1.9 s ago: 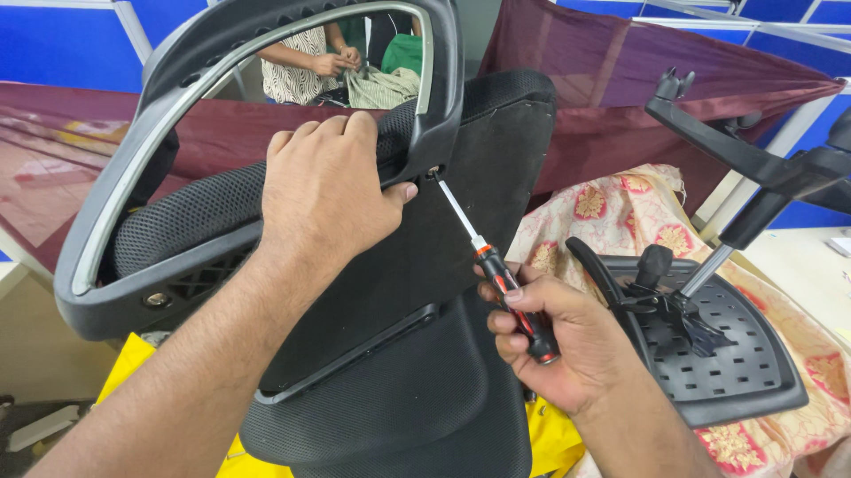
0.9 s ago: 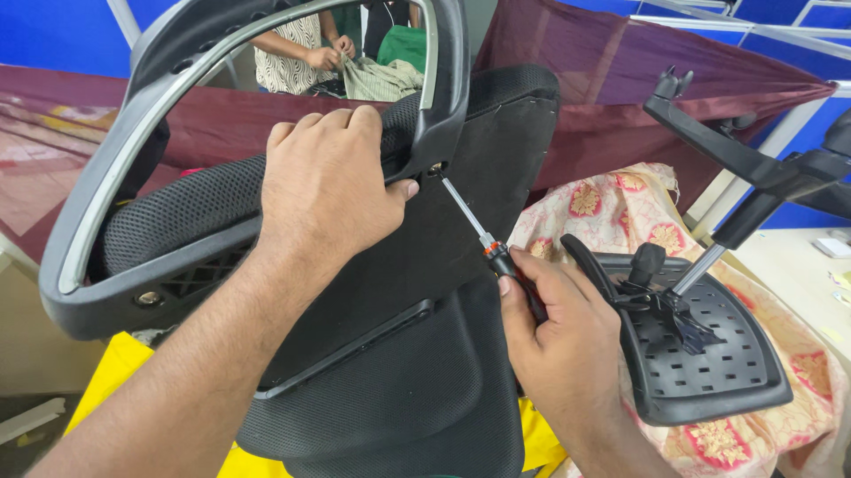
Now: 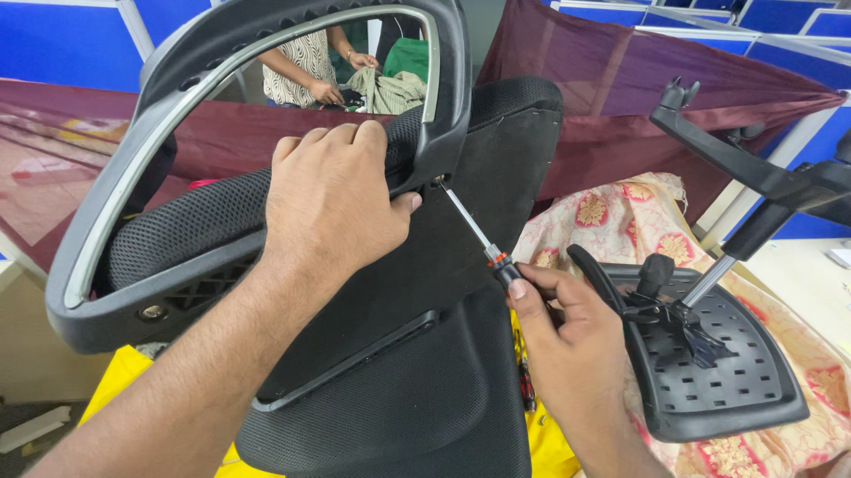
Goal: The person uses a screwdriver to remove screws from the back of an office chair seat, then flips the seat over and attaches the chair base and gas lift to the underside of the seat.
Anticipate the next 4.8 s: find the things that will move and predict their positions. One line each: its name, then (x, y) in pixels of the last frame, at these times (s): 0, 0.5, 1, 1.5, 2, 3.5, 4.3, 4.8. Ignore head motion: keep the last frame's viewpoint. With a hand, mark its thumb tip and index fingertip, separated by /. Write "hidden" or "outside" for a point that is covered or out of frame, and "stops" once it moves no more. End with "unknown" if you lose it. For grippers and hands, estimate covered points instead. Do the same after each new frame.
right hand: (520, 287)/(523, 271) (536, 303)/(518, 279) (526, 279)/(509, 283) (518, 298)/(525, 274) (532, 276)/(502, 284) (522, 276)/(489, 282) (522, 268)/(499, 276) (507, 298)/(506, 277)

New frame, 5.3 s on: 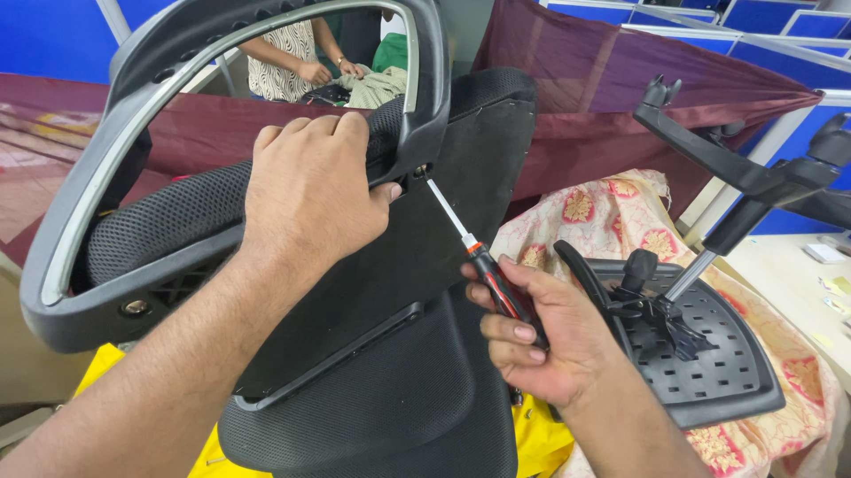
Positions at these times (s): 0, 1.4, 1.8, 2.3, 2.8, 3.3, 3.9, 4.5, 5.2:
right hand: (507, 264)/(476, 273) (507, 267)/(485, 272) (511, 285)/(499, 267) (507, 269)/(493, 272) (502, 289)/(498, 277) (504, 273)/(483, 279) (483, 277)/(482, 272) (482, 290)/(482, 265) (491, 290)/(481, 273)

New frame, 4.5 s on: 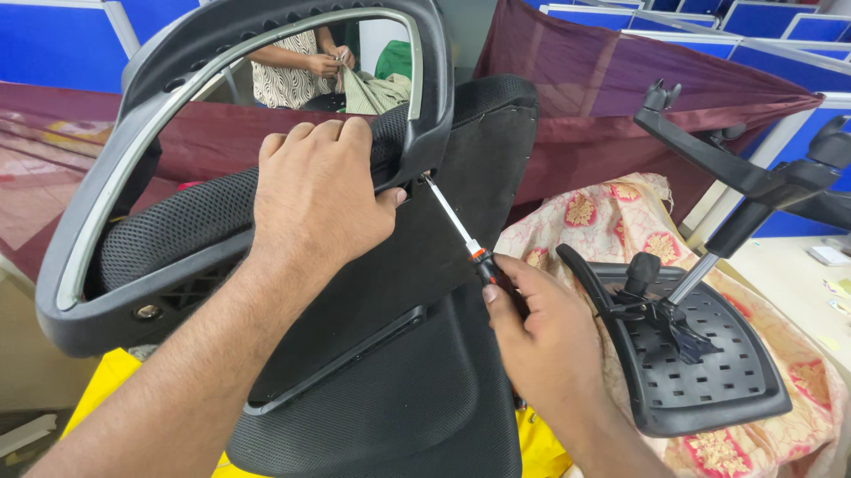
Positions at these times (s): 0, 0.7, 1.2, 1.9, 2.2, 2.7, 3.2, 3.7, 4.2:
right hand: (487, 291)/(488, 266) (496, 291)/(486, 275) (520, 279)/(497, 277) (491, 302)/(495, 274) (509, 288)/(495, 280) (494, 277)/(501, 269) (512, 282)/(496, 288) (495, 294)/(505, 269) (517, 268)/(503, 281)

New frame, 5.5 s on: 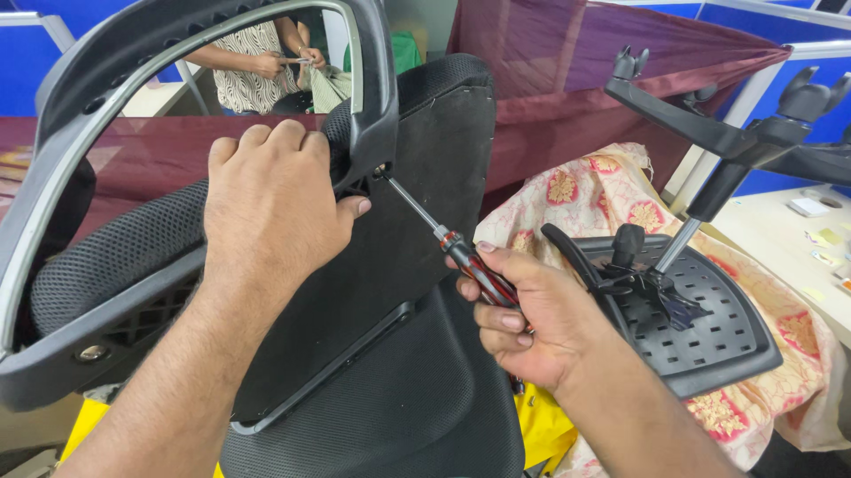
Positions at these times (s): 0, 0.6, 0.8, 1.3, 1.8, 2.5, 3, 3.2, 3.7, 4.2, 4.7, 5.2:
left hand: (364, 204)/(309, 162) (366, 202)/(309, 157) (362, 204)/(311, 163) (367, 200)/(309, 152) (369, 192)/(302, 158) (376, 181)/(310, 159) (376, 185)/(316, 131) (414, 225)/(395, 205) (421, 209)/(435, 215) (386, 186)/(334, 149) (364, 211)/(294, 158) (363, 205)/(297, 151)
right hand: (487, 252)/(469, 266) (470, 281)/(470, 259) (477, 256)/(462, 259) (479, 274)/(461, 263) (476, 247)/(453, 260) (466, 267)/(464, 261) (483, 246)/(457, 266) (485, 245)/(461, 266) (481, 273)/(463, 273) (473, 277)/(484, 250) (471, 268)/(482, 257) (492, 247)/(461, 275)

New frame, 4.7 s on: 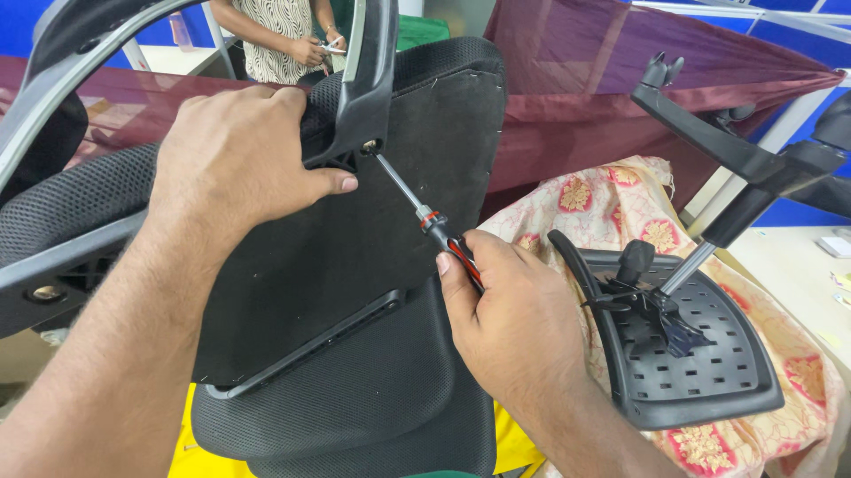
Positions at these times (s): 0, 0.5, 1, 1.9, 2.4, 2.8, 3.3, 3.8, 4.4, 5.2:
red and black screwdriver: (439, 231) (440, 236) (447, 231) (437, 244) (445, 247) (441, 245) (437, 249) (435, 251) (440, 248) (444, 251)
left hand: (351, 188)/(285, 124) (351, 181)/(289, 118) (351, 182)/(288, 113) (351, 188)/(297, 124) (356, 186)/(299, 121) (355, 189)/(301, 125) (360, 189)/(306, 125) (358, 191)/(303, 128) (357, 193)/(304, 124) (268, 242)/(208, 112)
right hand: (447, 260)/(463, 250) (476, 242)/(439, 266) (460, 257)/(470, 251) (446, 260)/(446, 257) (469, 266)/(456, 258) (462, 247)/(436, 259) (435, 257)/(429, 273) (457, 241)/(426, 267) (451, 263)/(434, 258) (470, 269)/(436, 257)

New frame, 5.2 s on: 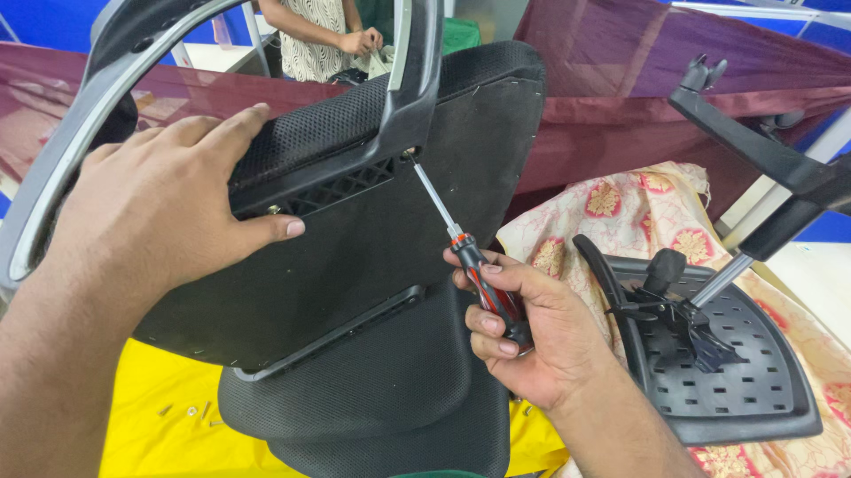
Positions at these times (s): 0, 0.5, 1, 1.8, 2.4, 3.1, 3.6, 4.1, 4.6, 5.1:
red and black screwdriver: (468, 252) (459, 274) (454, 378) (463, 295) (459, 276) (493, 289) (658, 254) (662, 170) (553, 204) (499, 219)
black chair seat with armrests: (339, 232) (346, 230) (320, 231) (347, 215) (353, 209) (234, 176) (268, 254) (331, 280) (353, 291) (344, 315)
left hand: (297, 234)/(247, 105) (273, 242)/(225, 110) (282, 234)/(212, 134) (294, 226)/(223, 125) (291, 231)/(223, 119) (46, 146)/(33, 97) outside (87, 319)/(129, 303) (176, 317)/(198, 326) (210, 334)/(222, 347)
right hand: (494, 271)/(460, 258) (473, 296)/(455, 283) (441, 355)/(446, 363) (452, 289)/(452, 283) (445, 270)/(445, 267) (467, 293)/(470, 261) (611, 266)/(637, 242) (621, 199)/(623, 163) (531, 221)/(520, 204) (489, 238)/(482, 225)

